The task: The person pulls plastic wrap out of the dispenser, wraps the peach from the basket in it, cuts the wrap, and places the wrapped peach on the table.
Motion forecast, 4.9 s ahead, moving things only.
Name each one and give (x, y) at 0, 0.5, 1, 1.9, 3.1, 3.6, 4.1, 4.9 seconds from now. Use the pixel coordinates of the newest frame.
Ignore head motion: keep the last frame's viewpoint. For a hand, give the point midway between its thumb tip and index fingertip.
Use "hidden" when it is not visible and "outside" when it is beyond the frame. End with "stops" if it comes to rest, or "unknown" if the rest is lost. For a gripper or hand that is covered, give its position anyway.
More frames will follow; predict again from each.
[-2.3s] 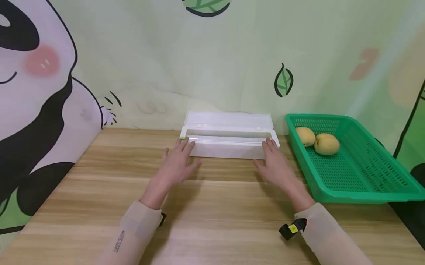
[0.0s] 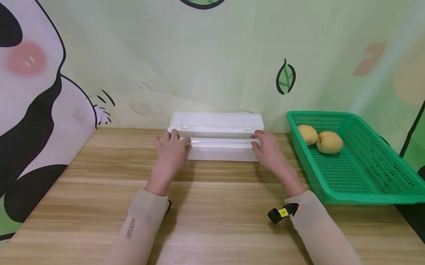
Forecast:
left hand: (190, 144) (190, 144) (190, 144) (187, 140) (188, 137) (188, 136) (188, 134) (187, 130)

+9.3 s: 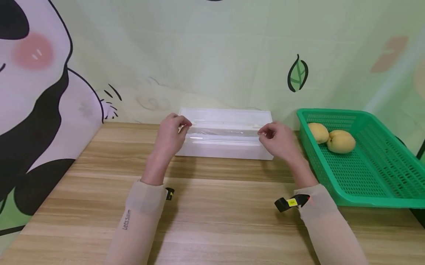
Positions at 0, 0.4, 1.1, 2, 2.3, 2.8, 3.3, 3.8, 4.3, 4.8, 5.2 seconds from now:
left hand: (189, 127) (189, 126) (187, 120) (186, 118) (186, 118) (186, 117) (184, 117) (184, 117) (183, 116) (183, 118) (182, 122)
right hand: (255, 134) (256, 131) (259, 126) (261, 124) (262, 124) (264, 123) (265, 123) (266, 123) (267, 123) (270, 125) (270, 128)

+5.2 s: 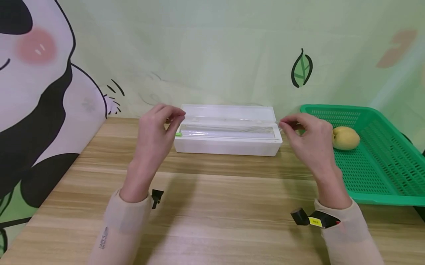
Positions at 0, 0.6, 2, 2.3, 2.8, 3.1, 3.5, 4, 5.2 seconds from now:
clear plastic wrap sheet: (230, 125) (230, 126) (231, 135) (231, 140) (232, 152) (232, 160) (229, 165) (227, 168) (226, 168)
left hand: (184, 118) (184, 119) (182, 132) (183, 143) (191, 165) (190, 176) (187, 181) (185, 188) (188, 144)
right hand: (273, 124) (276, 124) (281, 136) (281, 145) (276, 164) (272, 175) (265, 186) (261, 193) (276, 175)

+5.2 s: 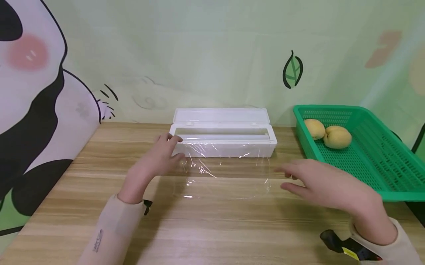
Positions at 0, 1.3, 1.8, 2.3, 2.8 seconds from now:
yellow peach with red blush: (337, 138) (337, 138) (336, 132) (336, 125) (335, 117)
left hand: (183, 146) (176, 138) stops

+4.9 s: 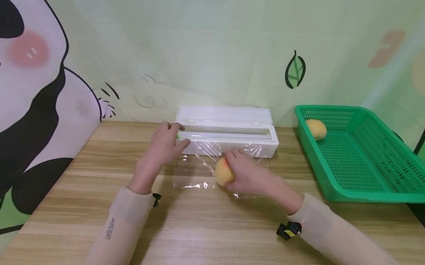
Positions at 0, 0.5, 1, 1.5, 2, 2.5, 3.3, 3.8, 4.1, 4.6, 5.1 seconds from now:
clear plastic wrap sheet: (214, 169) (214, 169) (214, 169) (214, 169) (223, 159) (222, 157) (224, 150) (223, 147) (224, 146) (228, 144) (223, 144)
yellow peach with red blush: (226, 172) (223, 177) (222, 175) (223, 175) (223, 175) (222, 161) (224, 152) (224, 149) (224, 149) (224, 147) (222, 145)
left hand: (187, 136) (197, 171) (196, 183) (199, 190) (197, 187) (197, 167) (203, 142) (206, 141) (212, 146) (215, 142) (214, 137)
right hand: (221, 167) (215, 173) (225, 173) (235, 190) (237, 186) (238, 172) (239, 151) (240, 144) (237, 143) (239, 138) (218, 149)

